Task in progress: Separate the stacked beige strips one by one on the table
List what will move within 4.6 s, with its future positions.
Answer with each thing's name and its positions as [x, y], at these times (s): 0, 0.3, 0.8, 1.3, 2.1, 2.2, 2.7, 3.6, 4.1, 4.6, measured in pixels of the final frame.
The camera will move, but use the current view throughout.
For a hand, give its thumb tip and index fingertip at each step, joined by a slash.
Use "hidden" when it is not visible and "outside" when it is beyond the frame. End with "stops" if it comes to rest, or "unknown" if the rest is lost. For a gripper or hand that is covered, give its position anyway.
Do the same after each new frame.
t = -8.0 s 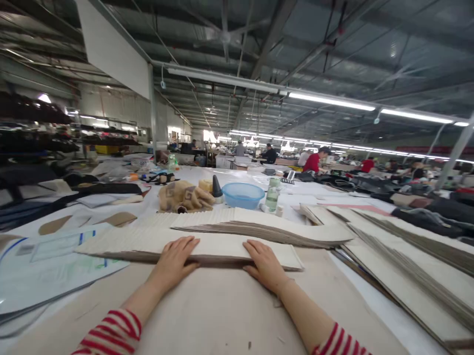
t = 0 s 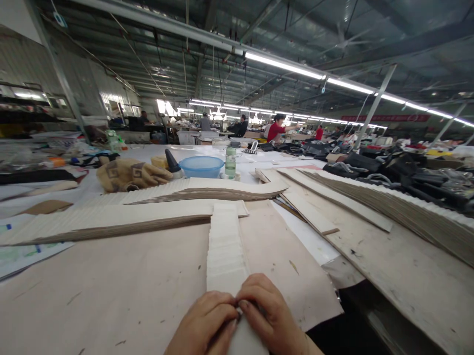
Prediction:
fanned bundle of beige strips: [231, 286] [230, 293] [234, 298] [235, 306] [238, 308] [239, 307] [239, 310] [239, 311] [239, 309] [234, 308]
left hand: [233, 323]/[243, 323] [203, 281]/[208, 268] [226, 288]/[228, 266] [232, 301]/[235, 275] [240, 297]/[239, 293] [240, 296]/[240, 292] [241, 295]/[247, 289] [241, 295]/[249, 297] [243, 304]/[251, 296] [229, 301]/[235, 292]
right hand: [246, 303]/[238, 307] [247, 313]/[237, 310] [253, 328]/[240, 324] [255, 345]/[243, 343] [252, 344]/[243, 343] [253, 342]/[243, 342] [252, 342]/[243, 344] [250, 338]/[242, 338] [249, 334]/[242, 333] [245, 319]/[237, 317]

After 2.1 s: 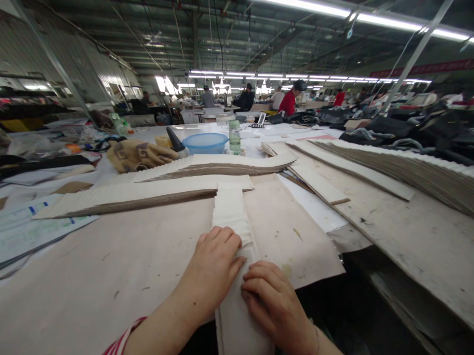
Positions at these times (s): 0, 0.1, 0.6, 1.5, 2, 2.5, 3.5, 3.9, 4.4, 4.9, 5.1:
fanned bundle of beige strips: [238, 266] [239, 266] [239, 268] [239, 269] [239, 268] [235, 266] [234, 272] [230, 274] [230, 272] stops
left hand: [240, 258]/[239, 255] [241, 257]/[240, 254] [241, 256]/[247, 252] [242, 257]/[250, 258] [244, 264]/[252, 258] [230, 261]/[236, 254] [227, 270]/[230, 259] [219, 272]/[223, 260] [220, 272]/[222, 264] [215, 274]/[227, 260] [215, 277]/[222, 263]
right hand: [251, 294]/[242, 293] [251, 293]/[242, 292] [250, 293]/[242, 293] [249, 290]/[242, 289] [248, 286]/[241, 286] [244, 275]/[237, 274] [238, 269]/[237, 255] [236, 270]/[227, 257] [236, 269]/[227, 262] stops

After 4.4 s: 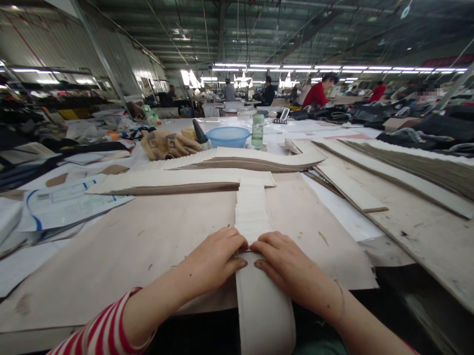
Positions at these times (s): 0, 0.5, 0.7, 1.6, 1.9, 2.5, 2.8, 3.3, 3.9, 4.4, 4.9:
left hand: [244, 263]/[246, 256] [239, 264]/[250, 252] [239, 267]/[245, 255] [238, 262]/[245, 255] [233, 270]/[242, 256] [253, 244]/[257, 240] [252, 235]/[252, 241] [254, 232]/[253, 236] [258, 241]/[273, 235] [262, 241]/[271, 242] [261, 245]/[269, 249]
right hand: [260, 263]/[251, 255] [262, 262]/[251, 256] [260, 263]/[253, 257] [258, 269]/[251, 251] [260, 272]/[256, 252] [263, 276]/[258, 255] stops

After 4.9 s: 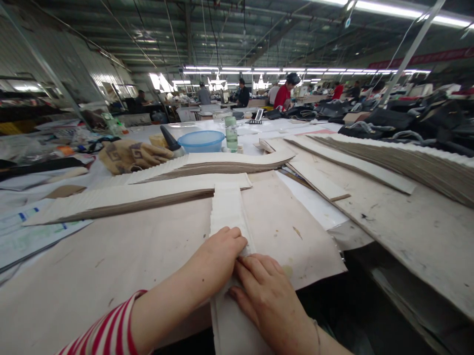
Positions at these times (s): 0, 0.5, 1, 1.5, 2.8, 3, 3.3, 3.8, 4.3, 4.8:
fanned bundle of beige strips: [233, 270] [232, 272] [230, 274] [229, 273] [226, 271] [227, 270] [227, 272] [228, 262] stops
left hand: [235, 252]/[244, 255] [233, 257]/[249, 252] [221, 266]/[225, 251] [221, 266]/[222, 250] [196, 253]/[204, 246] [203, 252]/[210, 247] [203, 244]/[208, 240] [227, 246]/[239, 231] [226, 246]/[242, 238] [228, 244]/[245, 235]
right hand: [235, 287]/[230, 265] [243, 266]/[236, 268] [239, 260]/[231, 243] [236, 261]/[220, 253] [227, 270]/[222, 257] [227, 270]/[220, 254] [227, 269]/[222, 253] [231, 270]/[224, 253] [232, 271]/[227, 260] [233, 272]/[227, 261]

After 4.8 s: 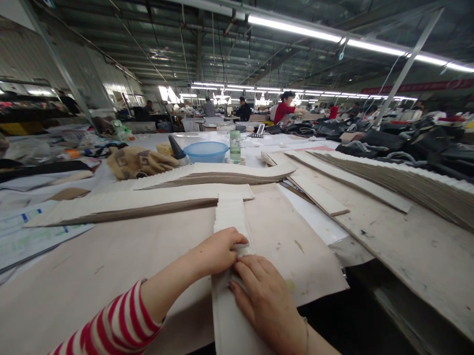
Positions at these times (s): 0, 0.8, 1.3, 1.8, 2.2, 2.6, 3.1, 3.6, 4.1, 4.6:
left hand: [232, 254]/[249, 246] [240, 262]/[250, 260] [234, 261]/[246, 245] [222, 267]/[227, 252] [221, 267]/[224, 255] [222, 269]/[225, 261] [216, 270]/[227, 267] [205, 277]/[216, 258] [220, 284]/[218, 257] [220, 285]/[215, 253]
right hand: [237, 284]/[232, 272] [239, 281]/[234, 272] [246, 271]/[236, 269] [238, 265]/[230, 247] [235, 266]/[224, 255] [234, 268]/[225, 262] [241, 268]/[230, 266] [229, 273]/[231, 269] [233, 272]/[228, 262] [233, 272]/[228, 260]

